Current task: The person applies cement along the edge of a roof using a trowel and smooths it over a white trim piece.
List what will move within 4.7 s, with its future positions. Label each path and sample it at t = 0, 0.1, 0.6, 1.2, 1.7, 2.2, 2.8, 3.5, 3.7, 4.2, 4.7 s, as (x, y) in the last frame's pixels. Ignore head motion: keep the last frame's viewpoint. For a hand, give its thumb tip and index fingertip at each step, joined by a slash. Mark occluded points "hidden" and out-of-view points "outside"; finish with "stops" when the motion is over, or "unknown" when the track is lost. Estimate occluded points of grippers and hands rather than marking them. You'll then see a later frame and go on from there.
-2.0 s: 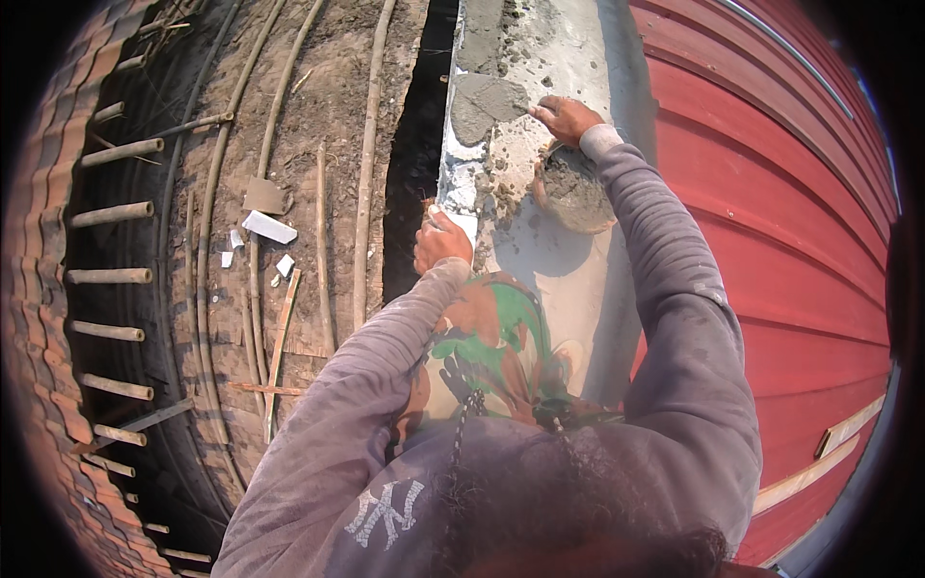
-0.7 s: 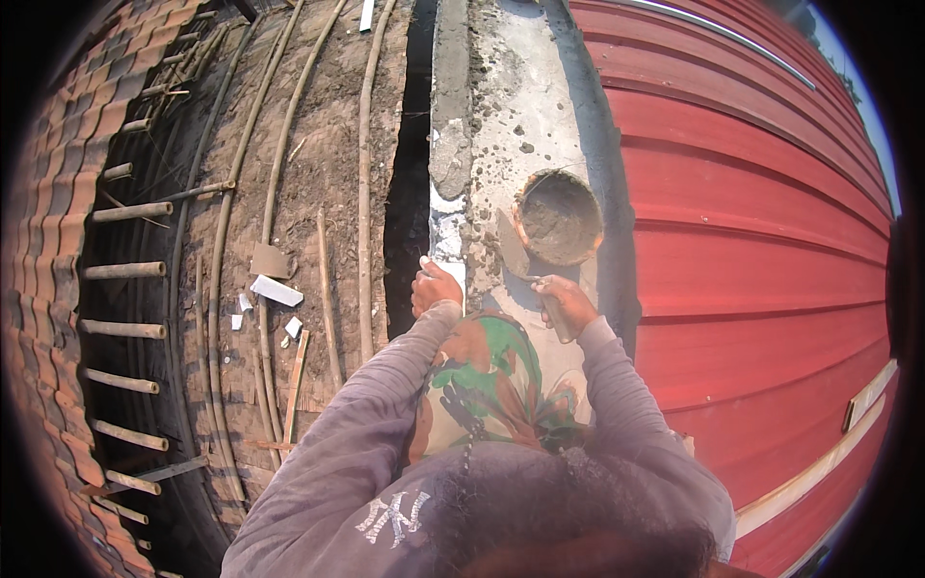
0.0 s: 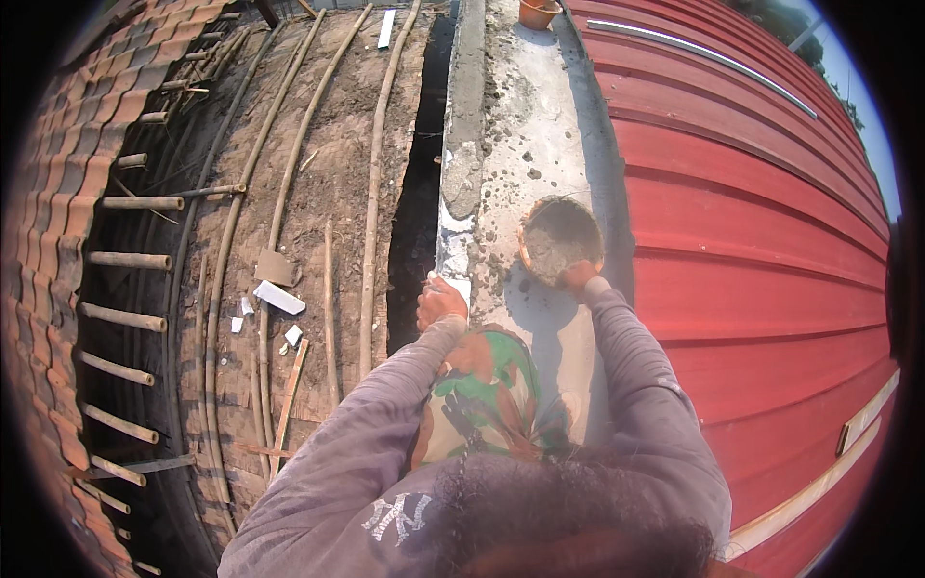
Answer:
wooden-handled trowel: (552, 263) (547, 260) (556, 261) (480, 156) (494, 156) (495, 184) (481, 149) (490, 123) (491, 121) (483, 192) (524, 262)
right hand: (558, 279)/(559, 281) (556, 276)/(556, 281) (557, 286)/(552, 285) (470, 172)/(475, 174) (503, 165)/(500, 175) (514, 192)/(521, 184) (499, 152)/(509, 158) (506, 127)/(516, 128) (498, 124)/(508, 137) (502, 200)/(510, 201) (542, 287)/(541, 285)

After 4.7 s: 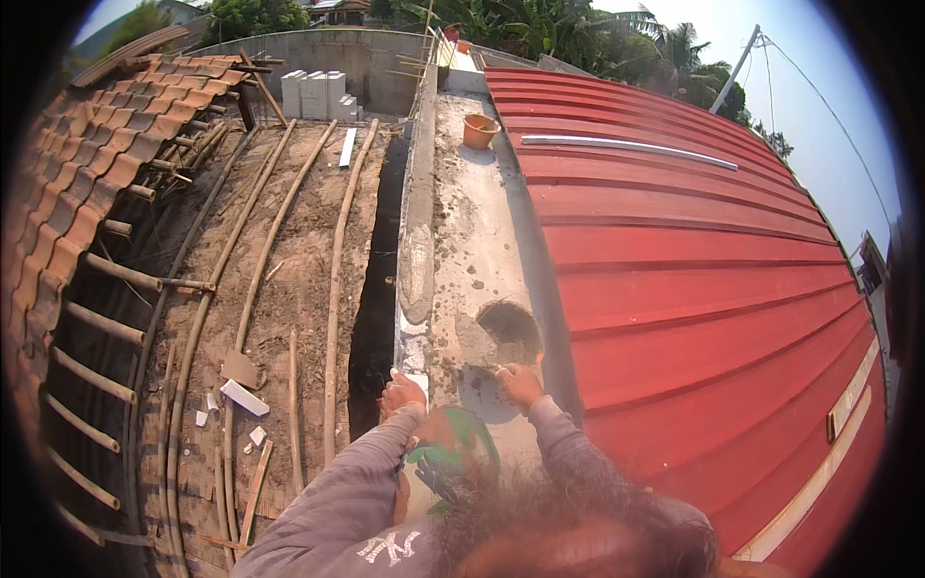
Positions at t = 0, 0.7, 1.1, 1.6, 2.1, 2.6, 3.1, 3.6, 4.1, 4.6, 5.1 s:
wooden-handled trowel: (483, 354) (515, 346) (508, 345) (507, 353) (465, 341) (450, 358) (456, 316) (489, 320) (461, 362) (459, 416) (502, 329)
left hand: (396, 370)/(397, 387) (394, 370)/(393, 391) (396, 368)/(394, 387) (395, 369)/(394, 388) (390, 367)/(398, 387) (395, 367)/(402, 388) (396, 368)/(401, 387) (388, 371)/(389, 396) (389, 374)/(391, 396) (412, 552)/(406, 553) (491, 438)/(478, 437)
right hand: (501, 373)/(500, 373) (529, 361)/(529, 359) (520, 359)/(524, 356) (516, 367)/(513, 372) (473, 368)/(469, 366) (466, 383)/(468, 380) (471, 325)/(476, 324) (476, 352)/(483, 347) (468, 379)/(466, 384) (477, 424)/(468, 432) (515, 340)/(515, 341)

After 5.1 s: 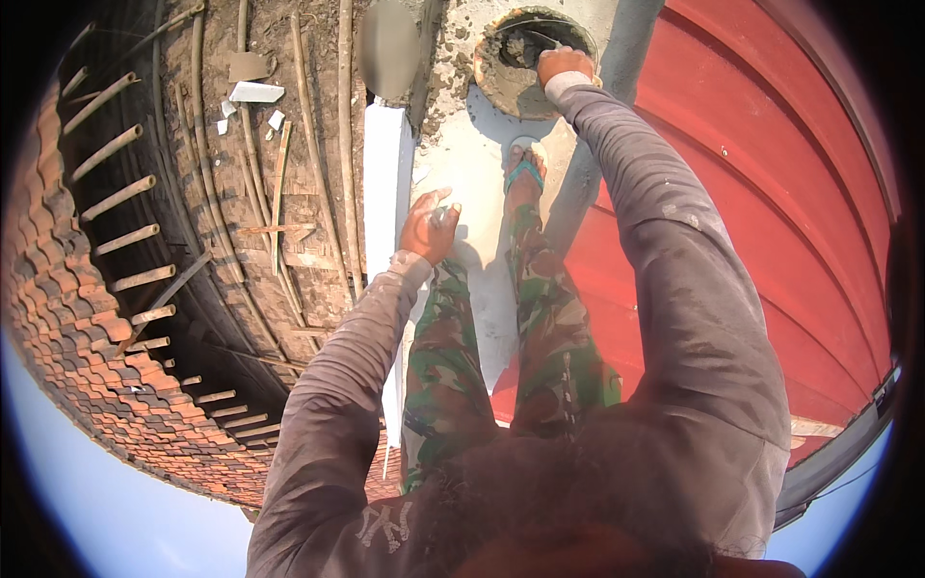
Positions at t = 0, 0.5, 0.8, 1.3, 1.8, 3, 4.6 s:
wooden-handled trowel: (539, 46) (544, 84) (518, 106) (498, 145) (391, 126) (430, 171) (520, 101)
cement bucket with wire handle: (533, 64) (540, 77) (536, 85) (531, 79) stops
left hand: (456, 208)/(448, 194) (497, 47)/(492, 43) (481, 92)/(486, 79) (451, 379)/(420, 350) (443, 382)/(420, 356) (481, 372)/(456, 352) (464, 363)/(437, 343)
right hand: (550, 69)/(554, 66) (541, 102)/(549, 104) (520, 120)/(523, 131) (485, 183)/(480, 183) (379, 167)/(394, 158) (452, 184)/(468, 167) (529, 119)/(531, 132)

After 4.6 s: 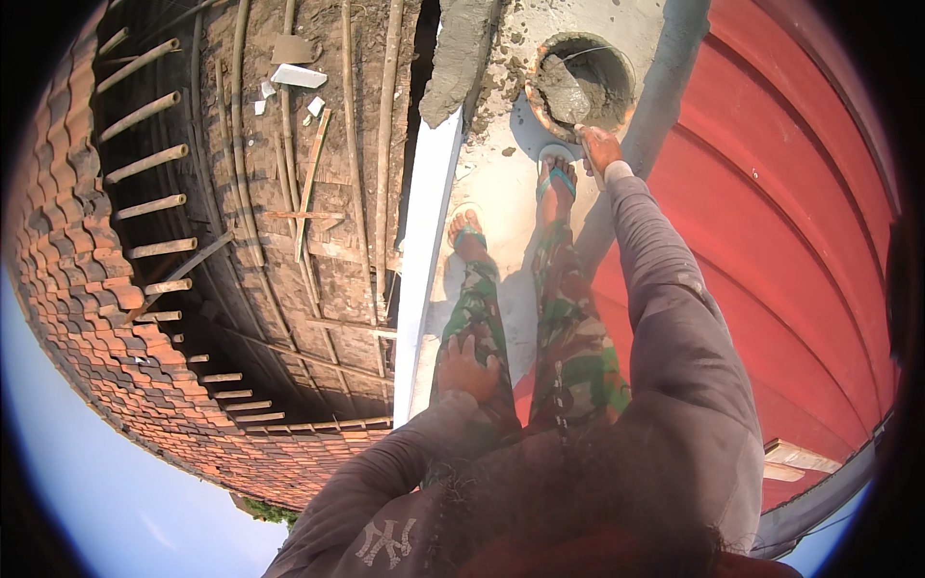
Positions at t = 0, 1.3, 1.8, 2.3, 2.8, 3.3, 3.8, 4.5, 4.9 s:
wooden-handled trowel: (571, 110) (495, 66) (515, 18) (497, 58) (451, 18) outside (604, 99) (574, 119) (558, 152)
left hand: (493, 359)/(467, 337) (499, 363)/(476, 343) (507, 362)/(481, 343) (509, 354)/(483, 337) (497, 352)/(475, 337) (495, 349)/(476, 336) (486, 348)/(463, 332) (473, 369)/(440, 332) (457, 368)/(429, 333)
right hand: (578, 128)/(579, 141) (509, 83)/(527, 85) (528, 36)/(551, 37) (526, 88)/(535, 72) outside (621, 62)/(621, 33) (624, 113)/(631, 104) (577, 145)/(591, 142) (544, 179)/(535, 182)

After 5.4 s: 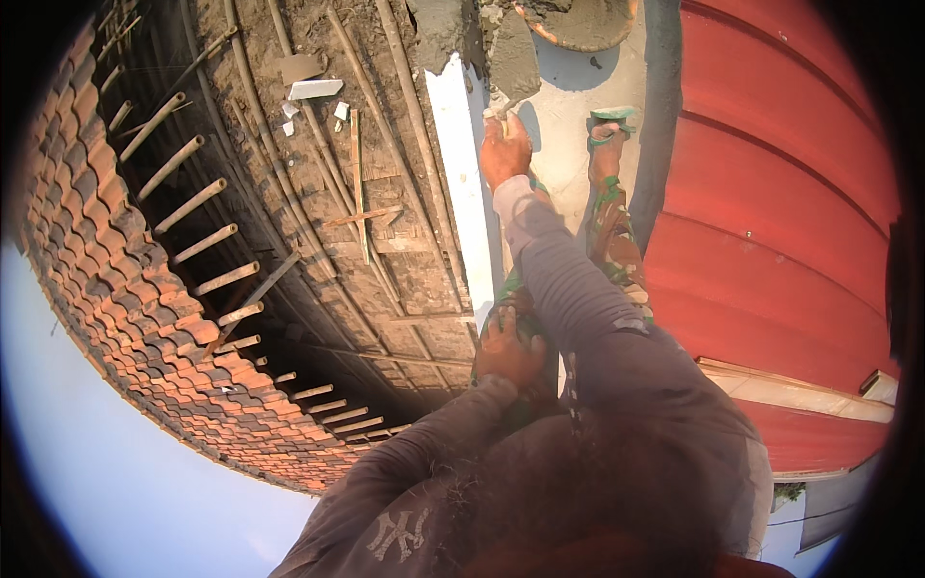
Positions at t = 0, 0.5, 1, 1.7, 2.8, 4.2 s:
wooden-handled trowel: (509, 84) (484, 58) (491, 102) (497, 77) (509, 75) (615, 80)
left hand: (537, 341)/(508, 311) (557, 334)/(525, 307) (568, 331)/(534, 304) (558, 332)/(531, 304) (559, 330)/(531, 304) (555, 273)/(534, 256)
right hand: (491, 117)/(507, 112) (496, 50)/(485, 67) (502, 94)/(499, 112) (499, 70)/(493, 87) (509, 61)/(507, 81) (618, 124)/(627, 107)

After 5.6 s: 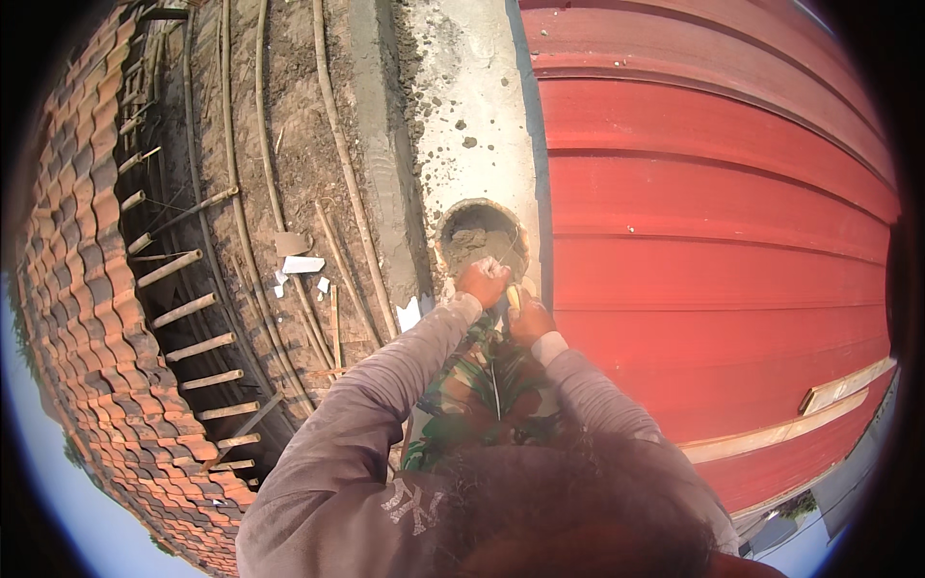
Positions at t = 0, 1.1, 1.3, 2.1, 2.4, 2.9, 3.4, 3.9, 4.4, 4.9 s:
wooden-handled trowel: (509, 286) (336, 209) (334, 234) outside outside outside outside outside outside outside
cement bucket with wire handle: (481, 246) (325, 243) (330, 269) outside outside outside outside stops
left hand: (505, 269)/(494, 277) (277, 270)/(299, 269) (280, 300)/(299, 295) outside outside outside outside outside outside outside
right hand: (512, 311)/(521, 289) (677, 140)/(673, 143) (636, 74)/(636, 79) outside outside outside outside outside outside outside

